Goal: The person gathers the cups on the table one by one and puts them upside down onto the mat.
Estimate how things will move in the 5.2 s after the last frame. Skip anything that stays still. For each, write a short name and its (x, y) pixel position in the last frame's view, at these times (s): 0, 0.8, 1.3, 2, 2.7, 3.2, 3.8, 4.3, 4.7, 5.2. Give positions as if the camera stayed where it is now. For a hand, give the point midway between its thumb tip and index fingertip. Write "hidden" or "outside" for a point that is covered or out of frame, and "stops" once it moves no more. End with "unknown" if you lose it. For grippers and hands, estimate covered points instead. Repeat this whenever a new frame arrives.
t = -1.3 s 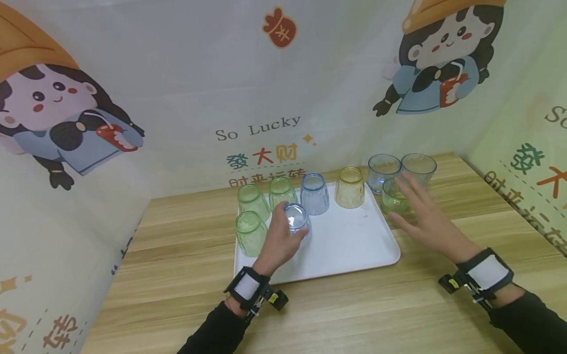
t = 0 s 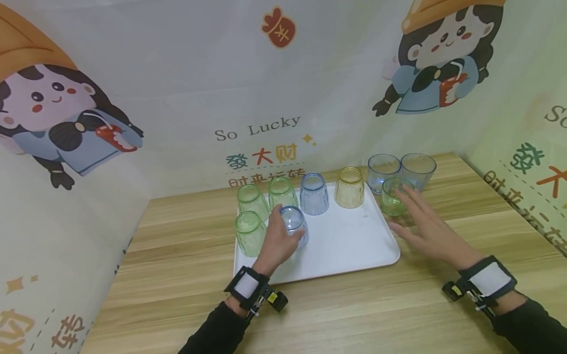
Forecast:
small green glass cup: (395, 197) (395, 197) (395, 197) (395, 197) (395, 197) (397, 197) (398, 198) (398, 194) (395, 191) (394, 184)
left hand: (284, 212) (281, 211) (282, 209) (288, 214) (283, 223) stops
right hand: (378, 207) (382, 204) (390, 197) (390, 193) (385, 191) (384, 190) (386, 192) (388, 189) (388, 188) (392, 183)

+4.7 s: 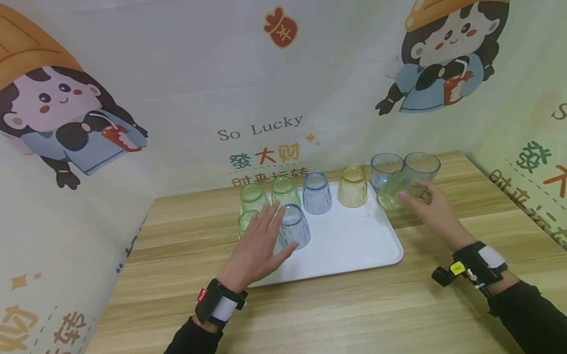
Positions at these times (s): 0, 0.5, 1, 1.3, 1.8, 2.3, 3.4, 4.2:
small green glass cup: (398, 191) (397, 184) (389, 183) (379, 182) (358, 182) (344, 183) (315, 193) (313, 203)
right hand: (391, 187) (395, 182) (389, 181) (377, 178) (354, 178) (340, 179) (314, 194) (312, 199)

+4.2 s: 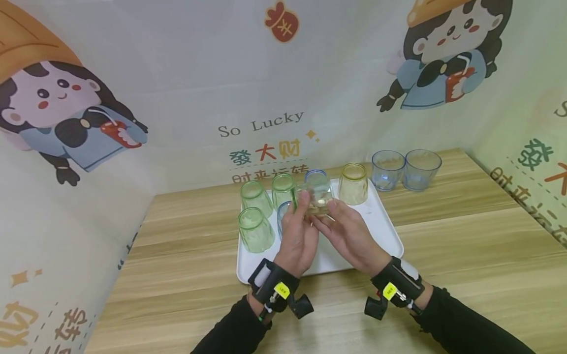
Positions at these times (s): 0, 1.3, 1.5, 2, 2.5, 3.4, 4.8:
small green glass cup: (314, 200) (309, 193) (310, 192) (322, 202) (331, 208) (333, 210) (329, 216)
left hand: (298, 187) (294, 181) (294, 181) (311, 189) (323, 195) (326, 197) (317, 201)
right hand: (313, 196) (335, 202) (341, 198) (352, 195) (362, 194) (378, 184) (373, 193)

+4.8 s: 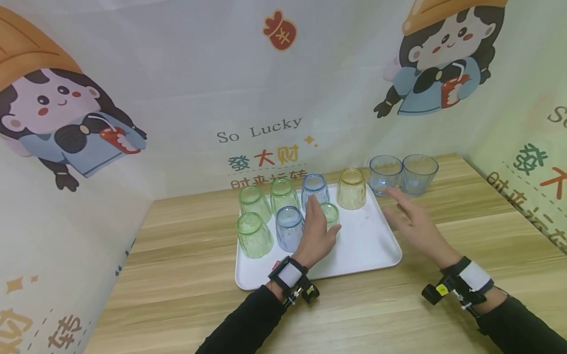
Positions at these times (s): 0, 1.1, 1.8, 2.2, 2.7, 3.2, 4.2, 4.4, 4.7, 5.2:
left hand: (316, 206) (313, 208) (314, 208) (318, 203) (301, 209) (250, 218) (225, 239) stops
right hand: (371, 198) (366, 218) (367, 220) (369, 214) (382, 202) (400, 187) (407, 171) stops

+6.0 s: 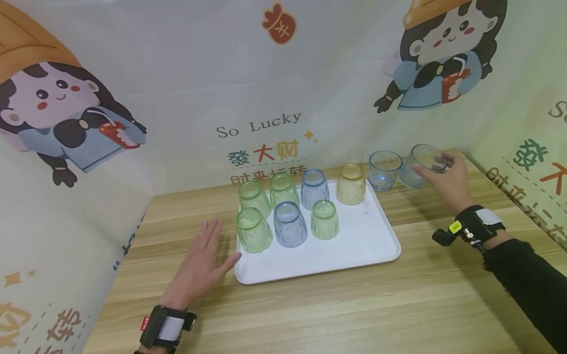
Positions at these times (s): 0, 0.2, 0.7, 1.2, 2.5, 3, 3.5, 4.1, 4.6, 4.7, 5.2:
blue glass cup: (422, 165) (424, 162) (432, 152) (428, 147) (410, 157) (387, 161) (368, 165) (344, 177) (330, 182) (328, 183) (319, 188)
right hand: (413, 158) (414, 155) (429, 148) (427, 145) (407, 153) (384, 157) (368, 159) (345, 170) (333, 174) (330, 175) (319, 182)

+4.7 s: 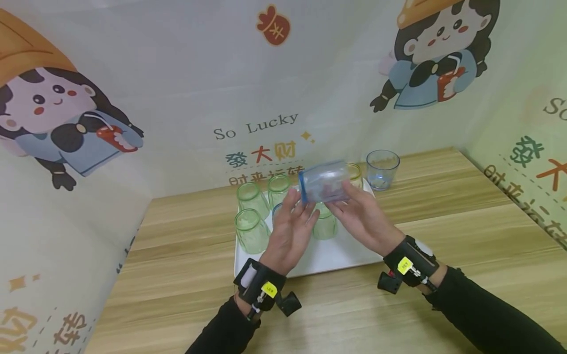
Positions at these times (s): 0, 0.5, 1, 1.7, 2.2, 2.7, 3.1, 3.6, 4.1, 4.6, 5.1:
blue glass cup: (324, 183) (316, 188) (313, 191) (314, 187) (328, 187) (347, 192) (358, 196) (361, 202) (360, 206) stops
left hand: (291, 186) (294, 178) (294, 179) (294, 176) (312, 176) (337, 180) (350, 183) (352, 190) (353, 195) (355, 196) (352, 193)
right hand: (327, 176) (317, 182) (316, 186) (344, 182) (376, 170) (386, 173) (394, 173) (397, 176) (394, 180) (392, 182) (392, 184)

